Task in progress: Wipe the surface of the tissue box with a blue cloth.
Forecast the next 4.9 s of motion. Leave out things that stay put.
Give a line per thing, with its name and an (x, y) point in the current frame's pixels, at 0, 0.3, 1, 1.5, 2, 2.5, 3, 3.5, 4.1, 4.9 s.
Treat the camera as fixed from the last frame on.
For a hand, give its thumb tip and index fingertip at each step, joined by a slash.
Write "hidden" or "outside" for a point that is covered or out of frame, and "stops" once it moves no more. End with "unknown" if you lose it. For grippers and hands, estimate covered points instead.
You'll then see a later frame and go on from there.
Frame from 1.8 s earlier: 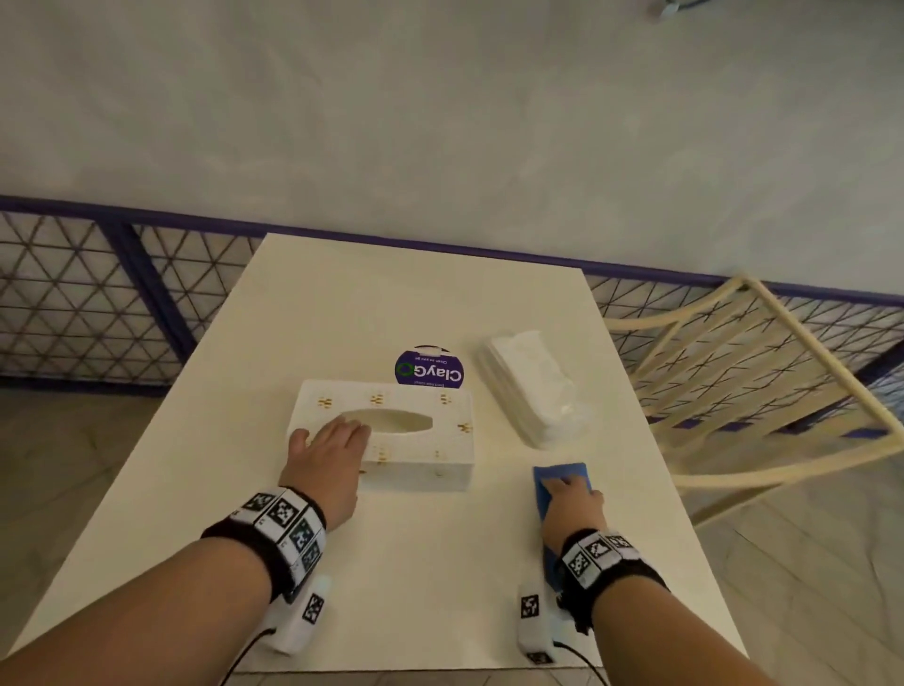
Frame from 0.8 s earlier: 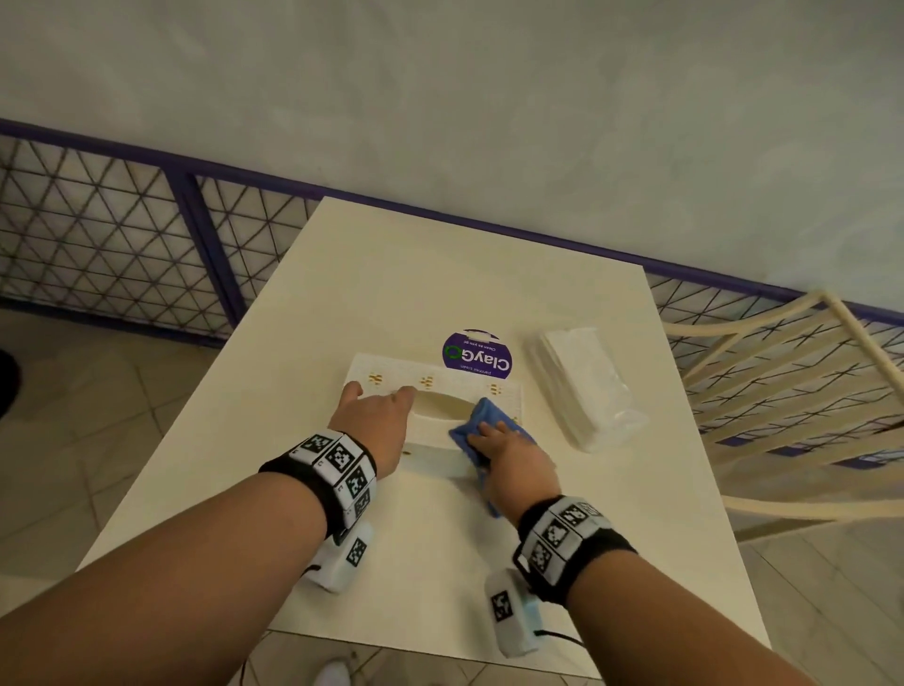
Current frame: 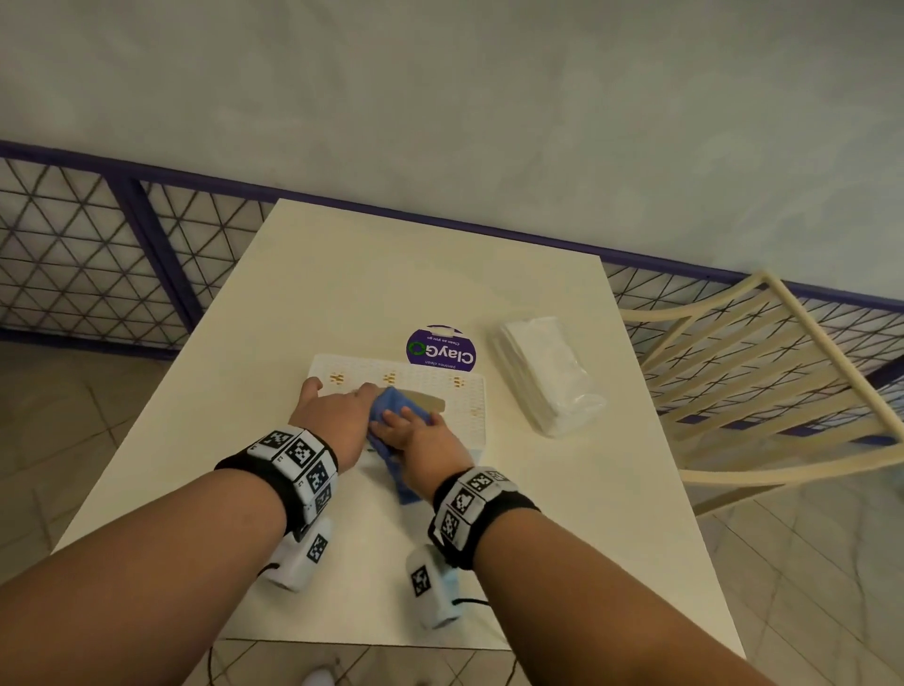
white tissue box cover: (407, 403) (398, 408) (381, 420) (377, 422) (410, 439) (417, 426) (413, 422) (412, 423) (399, 463) (386, 461)
blue cloth: (395, 431) (478, 439) (459, 409) (448, 403) (531, 450) (438, 446) (439, 450) (438, 440) (528, 427) (452, 430)
left hand: (351, 420)/(374, 388) (353, 423)/(385, 390) (412, 456)/(426, 412) (411, 458)/(424, 409) (402, 482)/(417, 456) (422, 518)/(414, 479) (418, 511)/(416, 466) (419, 515)/(402, 458) (381, 503)/(387, 458) (395, 504)/(389, 462)
right hand: (403, 461)/(370, 416) (492, 443)/(471, 416) (457, 429)/(453, 397) (453, 422)/(451, 391) (535, 428)/(524, 411) (425, 471)/(425, 430) (420, 488)/(426, 450) (425, 477)/(426, 434) (535, 416)/(513, 390) (440, 458)/(438, 425)

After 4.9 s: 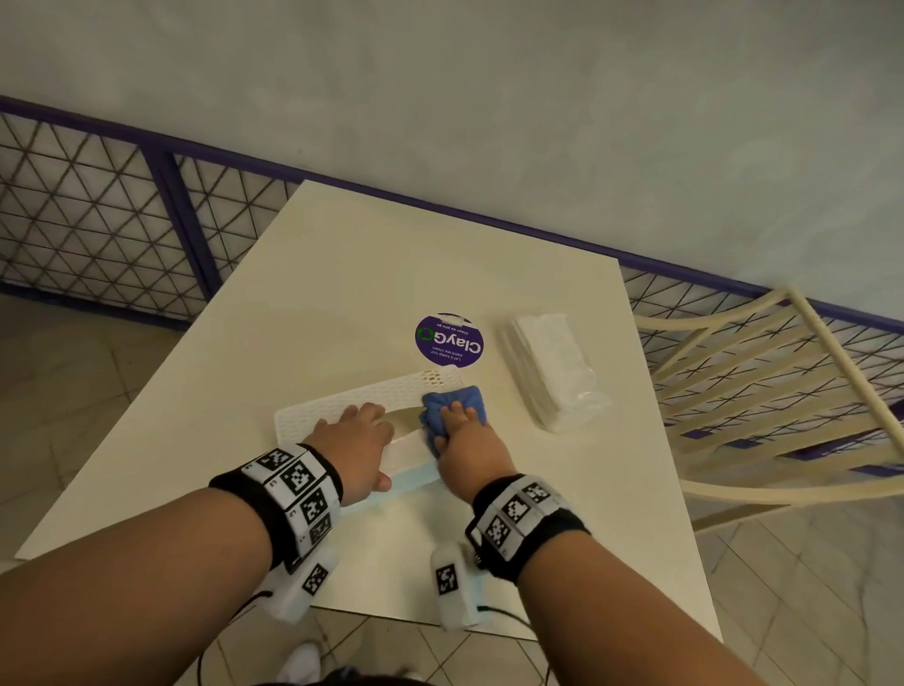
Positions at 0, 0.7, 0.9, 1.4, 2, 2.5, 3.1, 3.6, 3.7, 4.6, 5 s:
white tissue box cover: (384, 436) (372, 429) (379, 433) (380, 438) (381, 440) (377, 443) (383, 435) (366, 442) (384, 433) (384, 434) (384, 441)
blue cloth: (452, 413) (395, 390) (434, 381) (441, 381) (460, 407) (436, 424) (382, 448) (414, 382) (359, 399) (328, 465) (454, 415)
left hand: (389, 478)/(388, 438) (392, 481)/(394, 433) (389, 481)/(385, 437) (389, 480)/(387, 436) (340, 482)/(315, 390) (328, 493)/(309, 384) (328, 492)/(309, 386) (326, 494)/(309, 384) (325, 495)/(308, 384) (324, 505)/(314, 391) (316, 509)/(312, 393)
right hand: (438, 438)/(439, 407) (390, 424)/(386, 382) (425, 398)/(427, 368) (426, 398)/(431, 371) (448, 432)/(449, 403) (444, 445)/(425, 421) (398, 479)/(377, 455) (388, 407)/(403, 367) (343, 428)/(353, 383) (355, 489)/(320, 472) (469, 438)/(451, 416)

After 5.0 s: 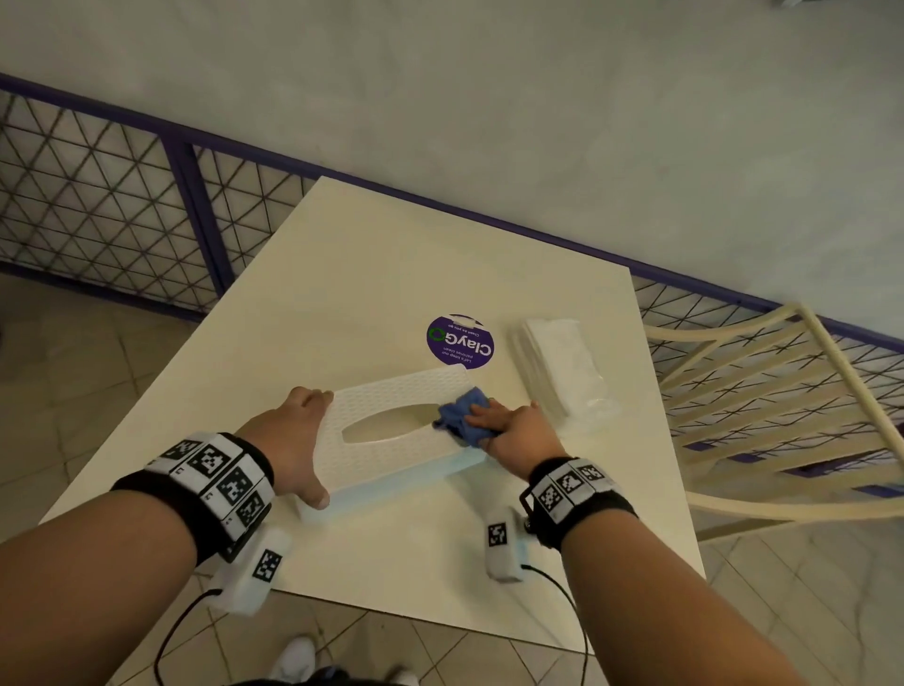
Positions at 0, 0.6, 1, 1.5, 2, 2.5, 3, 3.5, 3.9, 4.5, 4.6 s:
white tissue box cover: (395, 438) (399, 433) (409, 411) (470, 342) (473, 332) (451, 366) (438, 344) (436, 297) (451, 287) (430, 298) (436, 305)
blue cloth: (465, 416) (558, 497) (563, 472) (450, 374) (493, 343) (555, 353) (523, 418) (517, 381) (472, 277) (530, 299) (512, 360)
left hand: (328, 503)/(326, 387) (399, 463)/(403, 426) (413, 404)/(429, 383) (438, 337)/(462, 316) (470, 324)/(485, 301) (454, 363)/(480, 331) (461, 430)/(498, 333) (411, 365)/(428, 266) (437, 337)/(428, 260) (418, 362)/(423, 273) (413, 369)/(415, 277)
right hand: (480, 439)/(462, 416) (569, 477)/(555, 464) (590, 453)/(575, 433) (416, 413)/(449, 358) (462, 364)/(500, 316) (563, 333)/(597, 305) (530, 363)/(562, 331) (565, 335)/(557, 314) (428, 328)/(447, 261) (499, 325)/(524, 272) (532, 328)/(551, 285)

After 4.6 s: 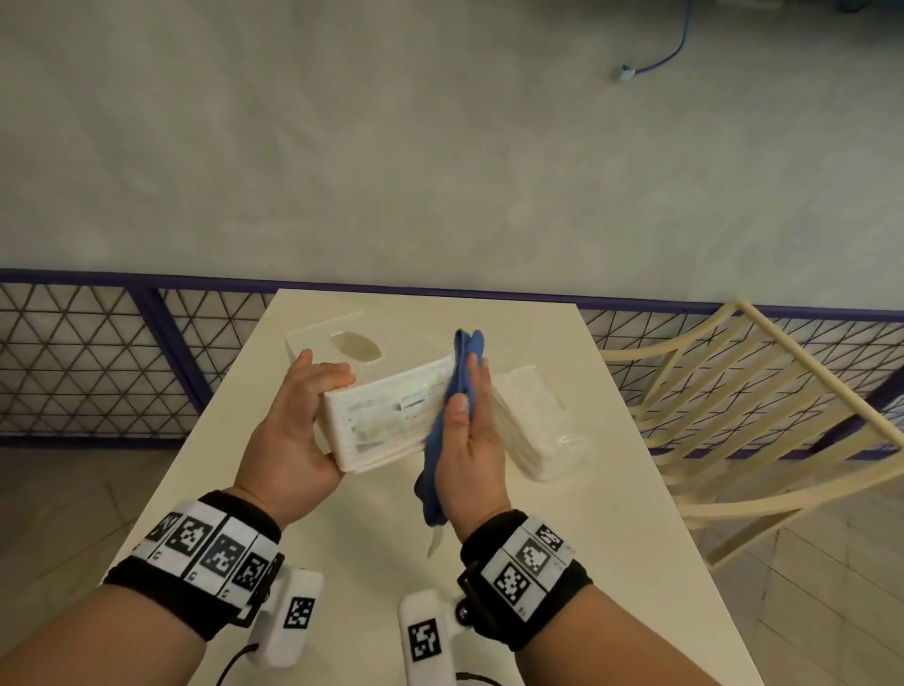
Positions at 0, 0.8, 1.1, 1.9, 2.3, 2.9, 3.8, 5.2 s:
white tissue box cover: (374, 392) (392, 434) (402, 394) (412, 368) (392, 380) (392, 384) (394, 425) (414, 418)
blue cloth: (449, 424) (471, 495) (444, 485) (389, 406) (414, 370) (373, 439) (478, 391) (365, 429)
left hand: (368, 453)/(348, 373) (347, 531)/(364, 430) (398, 506)/(408, 407) (354, 436)/(316, 358) (337, 449)/(296, 372) (336, 459)/(295, 384) (348, 488)/(319, 405) (358, 497)/(320, 416)
right hand: (458, 392)/(469, 351) (427, 431)/(434, 418) (418, 407)/(449, 390) (356, 423)/(364, 355) (379, 411)/(392, 350) (376, 459)/(368, 400) (471, 372)/(477, 331) (372, 457)/(343, 416)

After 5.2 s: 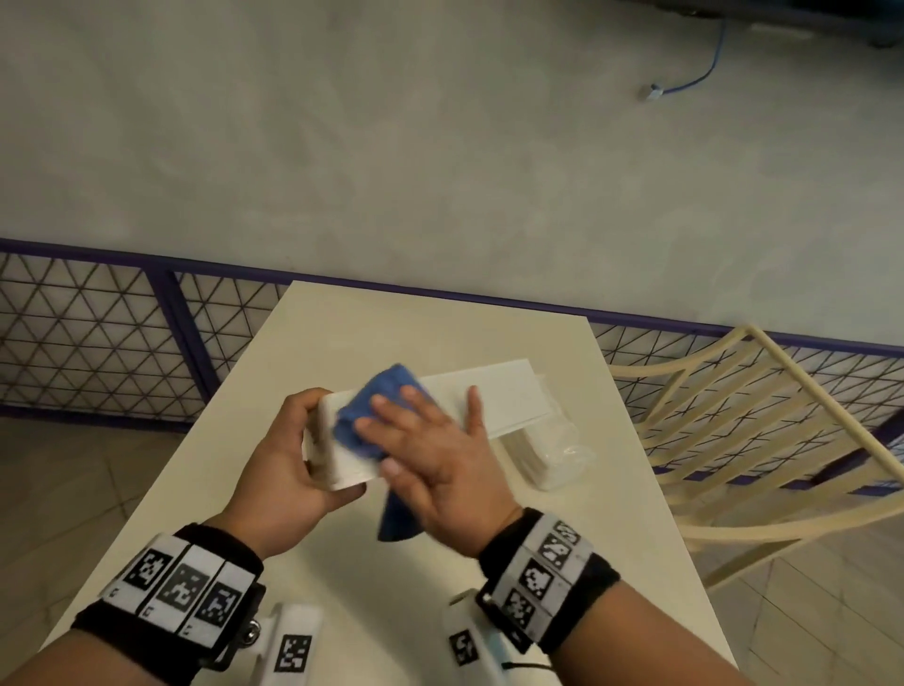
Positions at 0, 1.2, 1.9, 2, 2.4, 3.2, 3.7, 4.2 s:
white tissue box cover: (431, 417) (386, 425) (407, 428) (398, 426) (400, 422) (391, 428) (394, 429) (418, 452)
blue cloth: (384, 424) (542, 439) (473, 436) (450, 439) (473, 470) (452, 456) (463, 459) (502, 519)
left hand: (371, 491)/(339, 408) (292, 492)/(288, 380) (401, 484)/(386, 390) (402, 478)/(384, 385) (379, 489)/(358, 393) (376, 490)/(358, 401) (375, 493)/(363, 400) (387, 505)/(383, 414)
right hand: (389, 452)/(363, 410) (493, 470)/(518, 355) (446, 449)/(477, 351) (436, 435)/(456, 349) (491, 396)/(470, 360) (465, 393)/(465, 359) (476, 391)/(453, 371) (491, 455)/(474, 452)

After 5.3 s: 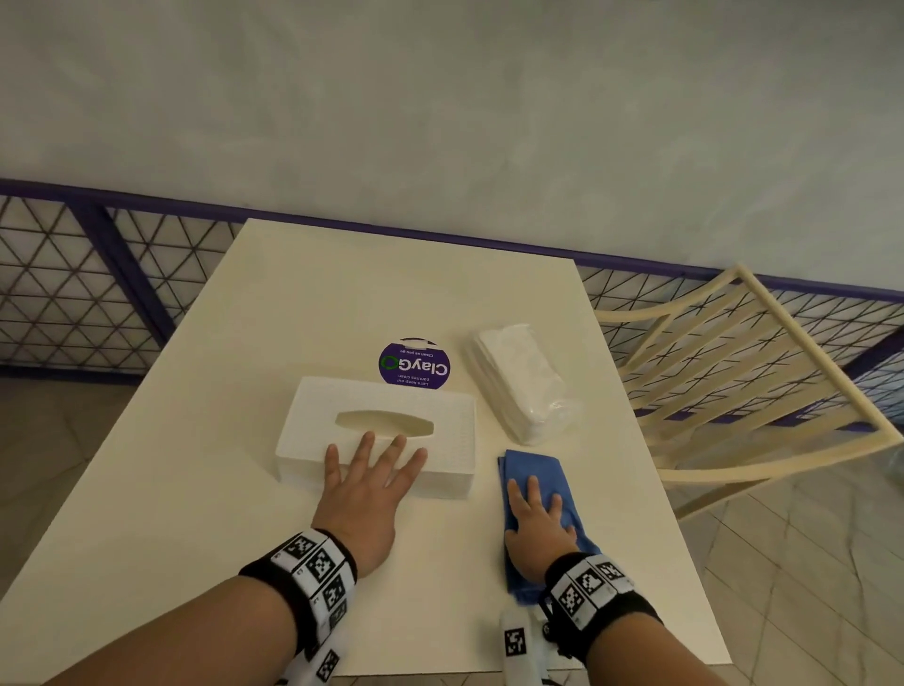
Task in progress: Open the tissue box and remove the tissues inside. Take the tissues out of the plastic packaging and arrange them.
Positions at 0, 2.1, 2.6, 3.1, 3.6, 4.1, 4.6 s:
white tissue box cover: (379, 433) hidden (338, 356) stops
blue cloth: (540, 509) hidden (507, 507) stops
plastic-wrapped tissue pack: (523, 382) (523, 382) (523, 382) (442, 408) (219, 482) (170, 557) (168, 572)

